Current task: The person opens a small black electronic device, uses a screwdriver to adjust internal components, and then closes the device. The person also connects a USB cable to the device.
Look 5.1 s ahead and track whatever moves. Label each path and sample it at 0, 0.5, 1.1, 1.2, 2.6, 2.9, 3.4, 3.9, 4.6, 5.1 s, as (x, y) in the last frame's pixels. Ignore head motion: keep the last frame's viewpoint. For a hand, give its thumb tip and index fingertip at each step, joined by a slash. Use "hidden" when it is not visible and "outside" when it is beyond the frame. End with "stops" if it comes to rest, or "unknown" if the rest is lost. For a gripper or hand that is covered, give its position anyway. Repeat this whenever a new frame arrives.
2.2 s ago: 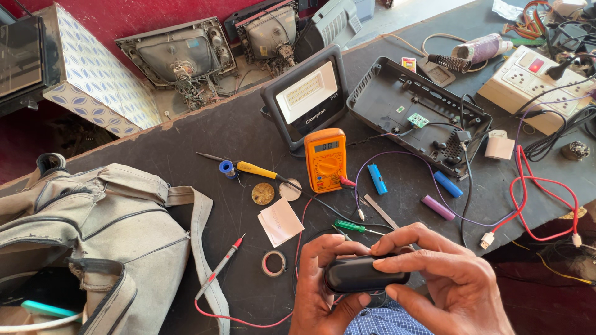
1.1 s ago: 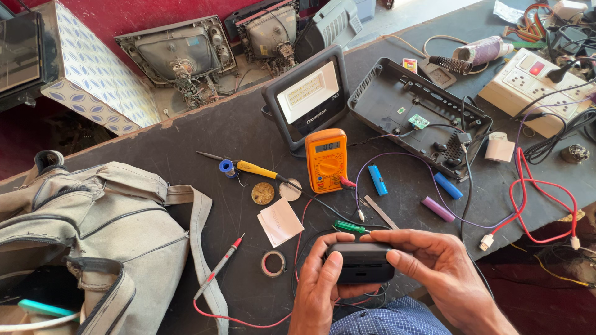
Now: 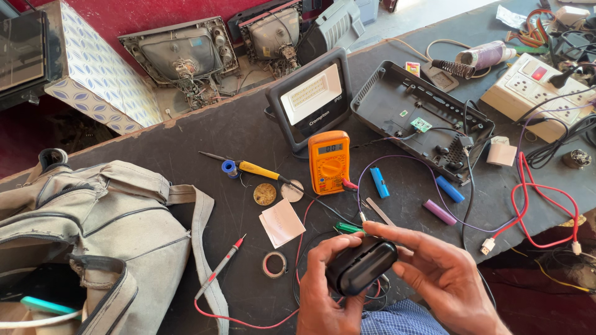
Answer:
black earbud charging case: (361, 266) (360, 267) (362, 270) (361, 270) (349, 260) (348, 260) (347, 261) (348, 260) (348, 255) (352, 253)
left hand: (373, 281)/(349, 239) (373, 279)/(331, 237) (364, 277)/(323, 236) (368, 276)/(323, 237) (358, 266)/(343, 243) (357, 265)/(343, 244) (358, 264)/(344, 244) (356, 264)/(342, 248) (357, 263)/(341, 248) (367, 277)/(340, 244)
right hand: (396, 270)/(380, 229) (385, 281)/(374, 253) (387, 272)/(382, 263) (387, 273)/(384, 263) (373, 268)/(361, 231) (371, 262)/(362, 233) (377, 261)/(365, 231) (375, 260)/(365, 233) (375, 256)/(371, 226) (383, 252)/(380, 221)

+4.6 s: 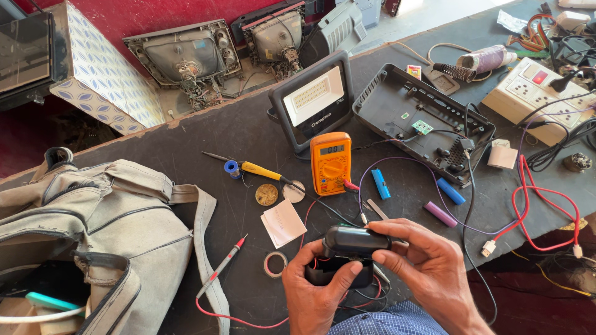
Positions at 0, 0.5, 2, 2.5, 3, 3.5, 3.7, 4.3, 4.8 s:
black earbud charging case: (349, 256) (353, 254) (367, 249) (361, 253) (360, 254) (372, 270) (373, 270) (369, 257) (364, 255)
left hand: (358, 264)/(342, 249) (368, 278)/(341, 245) (329, 261)/(350, 233) (335, 264)/(355, 232) (310, 248)/(353, 237) (341, 265)/(366, 233) (354, 277)/(364, 229) (365, 274)/(338, 219) (379, 285)/(327, 220)
right hand: (376, 257)/(373, 227) (384, 253)/(382, 222) (397, 246)/(394, 215) (385, 245)/(380, 216) (385, 254)/(379, 227) (403, 274)/(401, 256) (407, 272)/(408, 261) (396, 254)/(394, 240) (380, 278)/(382, 223)

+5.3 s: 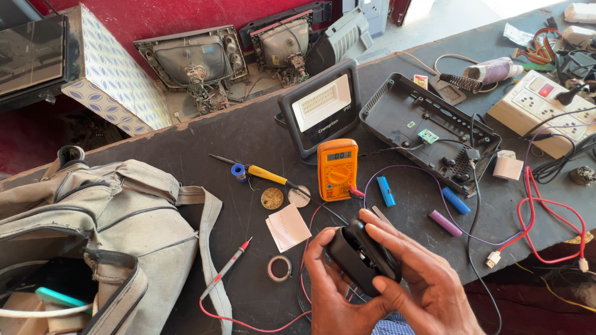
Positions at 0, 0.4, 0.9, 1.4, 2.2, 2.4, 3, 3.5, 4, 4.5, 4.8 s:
black earbud charging case: (364, 258) (365, 258) (363, 259) (368, 274) (369, 287) (369, 288) (371, 291) stops
left hand: (401, 295)/(334, 232) (397, 294)/(329, 225) (395, 292)/(338, 234) (371, 289)/(347, 267) (374, 307)/(342, 279) (374, 305)/(344, 281) (366, 310)/(346, 285) (362, 308)/(351, 288) (357, 308)/(348, 295) (365, 315)/(347, 301) (370, 317)/(348, 299)
right hand: (378, 283)/(371, 229) (386, 277)/(372, 224) (387, 270)/(369, 240) (389, 291)/(388, 271) (397, 312)/(387, 286) (402, 319)/(387, 288) (395, 308)/(387, 295) (395, 304)/(390, 293) (389, 303)/(393, 289) (400, 313)/(410, 295) (401, 311)/(408, 292)

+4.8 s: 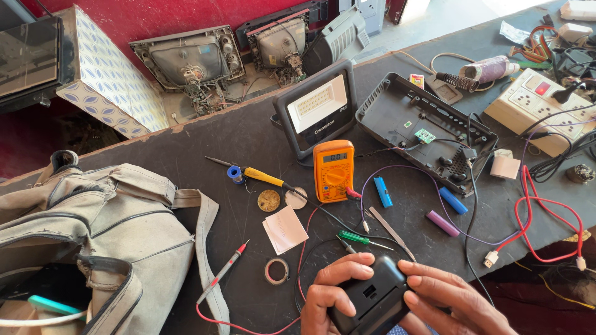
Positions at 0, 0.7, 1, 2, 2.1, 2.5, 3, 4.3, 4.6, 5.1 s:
black earbud charging case: (372, 297) (371, 298) (373, 300) (360, 279) (358, 279) (364, 281) (369, 279) (364, 284) (364, 286) (364, 291)
left hand: (369, 320)/(347, 302) (368, 324)/(346, 293) (373, 328)/(347, 295) (359, 265)/(346, 266) (353, 261)/(345, 268) (343, 260)/(357, 262) (336, 265)/(352, 242) (336, 262)/(352, 264) (342, 264)/(354, 267) (344, 270)/(352, 270)
right hand: (400, 313)/(407, 294) (403, 317)/(403, 286) (400, 324)/(405, 287) (390, 279)/(380, 263) (385, 276)/(379, 260) (388, 273)/(381, 258) (396, 275)/(390, 257) (385, 305)/(376, 265) (384, 306)/(377, 259) (379, 315)/(372, 271)

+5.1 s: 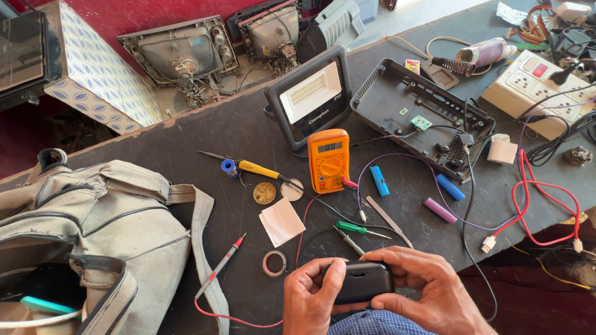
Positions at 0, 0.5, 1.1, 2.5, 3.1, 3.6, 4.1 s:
black earbud charging case: (360, 281) (360, 283) (363, 297) (354, 299) (352, 274) (348, 281) (349, 291)
left hand: (340, 261)/(348, 261) (336, 268)/(347, 261) (368, 329)/(349, 273) (361, 326)/(345, 281) (358, 292)/(345, 253) (356, 300)/(338, 258) (339, 307)/(336, 269)
right hand: (376, 305)/(368, 260) (377, 309)/(371, 258) (388, 315)/(371, 248) (374, 322)/(366, 270) (368, 257)/(357, 256) (363, 310)/(358, 249) outside/(356, 251)

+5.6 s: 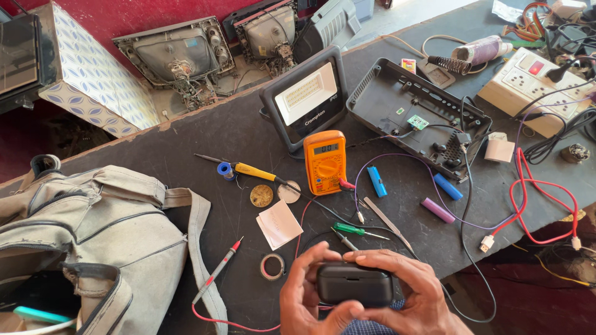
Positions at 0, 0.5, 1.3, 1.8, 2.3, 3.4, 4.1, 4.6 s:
black earbud charging case: (355, 285) (348, 277) (347, 268) (342, 267) (341, 269) (334, 255) (338, 251) (333, 237)
left hand: (354, 306)/(326, 250) (356, 294)/(323, 246) (350, 293)/(327, 263) (335, 275)/(327, 250) (335, 276)/(328, 257) (336, 253)/(330, 249) (344, 245)/(336, 246) (324, 234)/(327, 237)
right hand: (356, 315)/(359, 256) (354, 286)/(347, 255) (385, 263)/(364, 238) (359, 280)/(348, 260) (354, 280)/(344, 270) (348, 257)/(336, 241) (360, 238)/(346, 236) (356, 225)/(337, 231)

